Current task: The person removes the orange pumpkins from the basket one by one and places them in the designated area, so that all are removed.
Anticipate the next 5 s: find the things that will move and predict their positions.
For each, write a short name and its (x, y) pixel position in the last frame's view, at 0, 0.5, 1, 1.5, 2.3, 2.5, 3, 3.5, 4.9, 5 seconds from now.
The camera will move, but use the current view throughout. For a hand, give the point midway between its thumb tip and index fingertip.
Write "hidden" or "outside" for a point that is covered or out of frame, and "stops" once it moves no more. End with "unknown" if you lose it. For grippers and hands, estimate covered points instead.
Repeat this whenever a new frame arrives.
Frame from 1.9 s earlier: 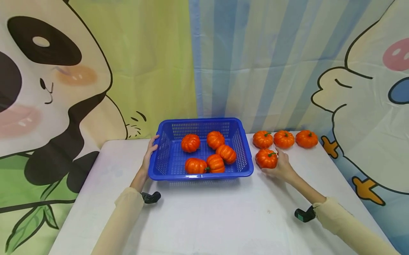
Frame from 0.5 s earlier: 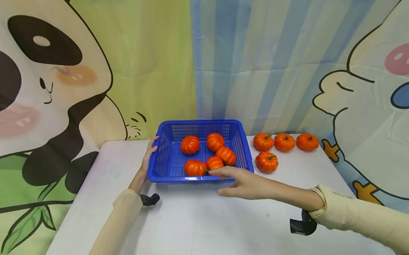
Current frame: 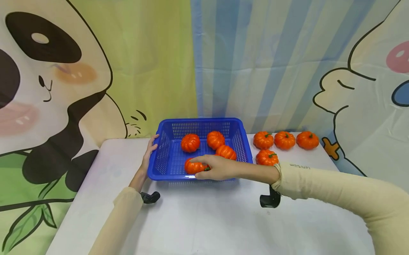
small orange pumpkin: (195, 166) (195, 166) (195, 167) (195, 167) (206, 159) (217, 167) (242, 174) (253, 174) (295, 157) (296, 157)
right hand: (191, 170) (179, 162) (182, 161) (182, 165) (197, 154) (210, 161) (236, 168) (249, 166) (295, 150) (298, 151)

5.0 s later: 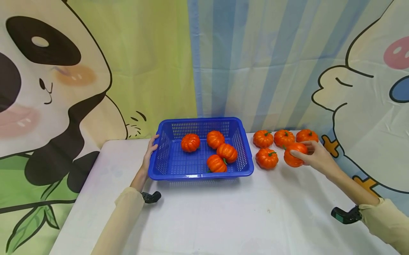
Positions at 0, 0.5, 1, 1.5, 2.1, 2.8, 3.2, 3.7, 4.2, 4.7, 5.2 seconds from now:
small orange pumpkin: (295, 155) (297, 156) (295, 156) (293, 157) (291, 156) (288, 160) stops
right hand: (297, 149) (296, 150) (297, 152) (295, 155) (294, 155) (289, 161) (295, 158) (275, 157) (259, 167) (249, 174) (231, 172)

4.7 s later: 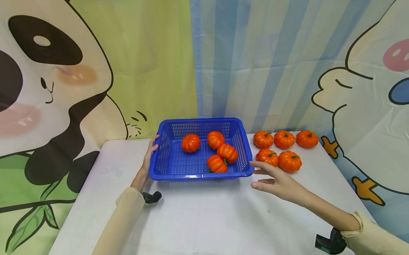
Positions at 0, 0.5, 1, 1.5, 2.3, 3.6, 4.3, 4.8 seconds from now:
small orange pumpkin: (217, 164) (217, 164) (216, 163) (211, 164) (207, 165) (257, 152) (305, 149) (323, 151)
right hand: (250, 174) (231, 172) (211, 163) (205, 163) (199, 162) (254, 149) (301, 147) (321, 146)

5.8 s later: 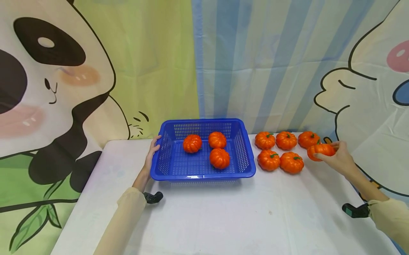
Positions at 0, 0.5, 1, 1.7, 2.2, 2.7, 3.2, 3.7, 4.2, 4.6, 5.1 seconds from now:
small orange pumpkin: (321, 152) (322, 153) (319, 157) (316, 160) stops
right hand: (325, 148) (326, 152) (323, 158) (323, 158) (302, 151) (273, 164) (251, 177) (233, 176) (212, 157) (210, 159) (211, 161)

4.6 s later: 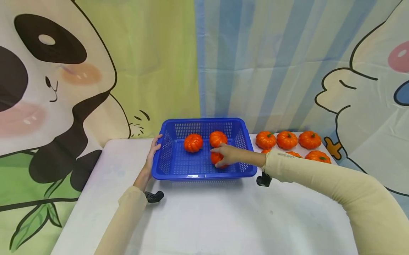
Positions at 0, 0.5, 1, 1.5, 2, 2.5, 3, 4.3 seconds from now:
small orange pumpkin: (219, 159) (218, 159) (225, 150) (261, 157) (278, 173) (279, 174) (279, 174) (274, 181)
right hand: (211, 159) (212, 160) (219, 151) (259, 158) (277, 171) (279, 173) (279, 173) (273, 181)

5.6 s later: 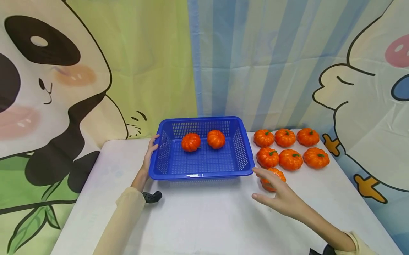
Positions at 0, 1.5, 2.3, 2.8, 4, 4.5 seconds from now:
small orange pumpkin: (191, 142) (191, 142) (189, 145) (188, 140) (274, 167) (288, 172)
right hand: (251, 182) (177, 143) (179, 144) (180, 138) (275, 159) (290, 161)

